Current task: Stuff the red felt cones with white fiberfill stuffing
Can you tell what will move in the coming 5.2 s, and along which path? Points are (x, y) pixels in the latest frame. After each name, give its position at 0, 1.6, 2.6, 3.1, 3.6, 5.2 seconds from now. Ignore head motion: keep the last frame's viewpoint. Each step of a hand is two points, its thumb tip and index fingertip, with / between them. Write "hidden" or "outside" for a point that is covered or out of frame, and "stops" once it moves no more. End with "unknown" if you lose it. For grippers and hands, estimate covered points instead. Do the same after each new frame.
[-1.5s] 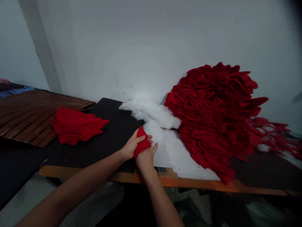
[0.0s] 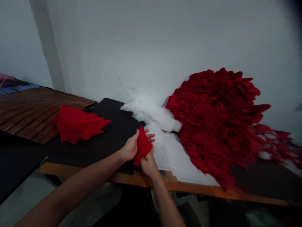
left hand: (140, 129)/(149, 132) (142, 132)/(148, 130) (143, 134)/(147, 134) (144, 135)/(148, 135) (142, 132)/(145, 132) (137, 127)/(141, 132)
right hand: (139, 151)/(139, 136) (139, 151)/(142, 135) (139, 156)/(139, 141) (142, 158)/(137, 150) unknown

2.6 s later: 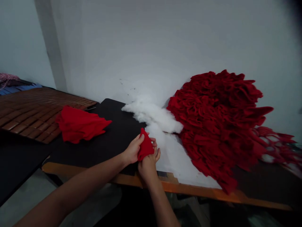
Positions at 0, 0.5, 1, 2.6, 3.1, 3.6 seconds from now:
red felt cone: (146, 146) (145, 146) (144, 147) (140, 147) (132, 143) (132, 140)
tuft of white fiberfill: (156, 132) (156, 132) (156, 132) (156, 132) (156, 132) (154, 144)
left hand: (145, 134)/(148, 135) (146, 136)/(150, 136) (144, 133)/(146, 133) (139, 128)/(143, 133) (131, 129)/(127, 123) (155, 145)/(157, 145)
right hand: (141, 156)/(141, 142) (143, 159)/(138, 151) unknown

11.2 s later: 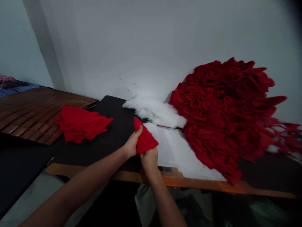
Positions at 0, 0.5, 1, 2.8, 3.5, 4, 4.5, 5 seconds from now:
red felt cone: (145, 138) (136, 128) (141, 134) (148, 129) (150, 132) (151, 134) (154, 135) (151, 136)
tuft of white fiberfill: hidden (138, 135) (141, 145) (151, 138) (150, 139) (149, 144) (153, 143) (150, 144)
left hand: (139, 124)/(145, 129) (132, 119)/(139, 123) (140, 124)/(144, 129) (147, 138)/(147, 129) (142, 139)/(145, 131) (146, 140)/(149, 133) (146, 142)/(148, 138) (145, 136)/(147, 134)
right hand: (143, 145)/(140, 136) (148, 140)/(143, 133) (149, 137)/(145, 135) (151, 144)/(153, 132) (151, 142)/(157, 135) (156, 143)/(157, 138) (162, 143)/(162, 139) (156, 141)/(156, 137)

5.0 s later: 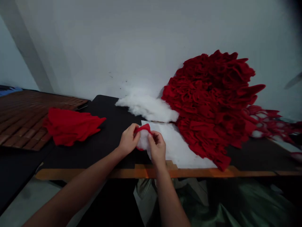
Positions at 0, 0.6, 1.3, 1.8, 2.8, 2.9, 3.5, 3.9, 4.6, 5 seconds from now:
red felt cone: (143, 132) (147, 129) (147, 131) (142, 134) (142, 134) (142, 134) (147, 137) (146, 140) (148, 139) (152, 138)
tuft of white fiberfill: (143, 140) (143, 141) (144, 143) (142, 144) (142, 146) (142, 145) (146, 144) (143, 145) (148, 143) (152, 141)
left hand: (138, 133)/(140, 131) (140, 134)/(140, 134) (143, 137)/(144, 138) (135, 136)/(137, 132) (137, 138)/(140, 136) (136, 137)/(138, 135) (145, 141)/(143, 133) (143, 142)/(144, 137) (142, 144)/(143, 137) (145, 139)/(144, 132)
right hand: (149, 136)/(149, 133) (151, 139)/(149, 137) (153, 138)/(150, 133) (147, 144)/(148, 140) (150, 140)/(148, 135) (151, 141)/(148, 136) (150, 144)/(153, 138) (148, 141)/(149, 139) (152, 147)/(156, 139) (156, 143)/(158, 136)

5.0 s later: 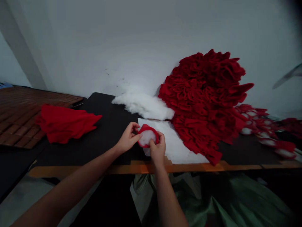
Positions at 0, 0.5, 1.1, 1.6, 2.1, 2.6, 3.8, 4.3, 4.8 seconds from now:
red felt cone: (148, 134) (152, 134) (132, 129) (129, 130) (132, 132) (132, 129) (132, 128) (134, 130) (141, 135)
tuft of white fiberfill: (147, 137) (152, 138) hidden hidden (135, 140) hidden hidden (141, 133) hidden
left hand: (141, 135)/(140, 129) (136, 125)/(138, 129) (133, 124)/(134, 122) (133, 125)/(137, 129) (134, 125)/(137, 128) (134, 125)/(135, 125) (139, 130)/(133, 124) (134, 124)/(136, 127) (147, 138)/(144, 130)
right hand: (151, 140)/(154, 132) (156, 141)/(158, 133) (134, 141)/(135, 129) (135, 137)/(131, 131) (145, 133)/(144, 131) (135, 139)/(135, 129) (141, 137)/(142, 137) (134, 142)/(134, 138) (149, 149)/(148, 142)

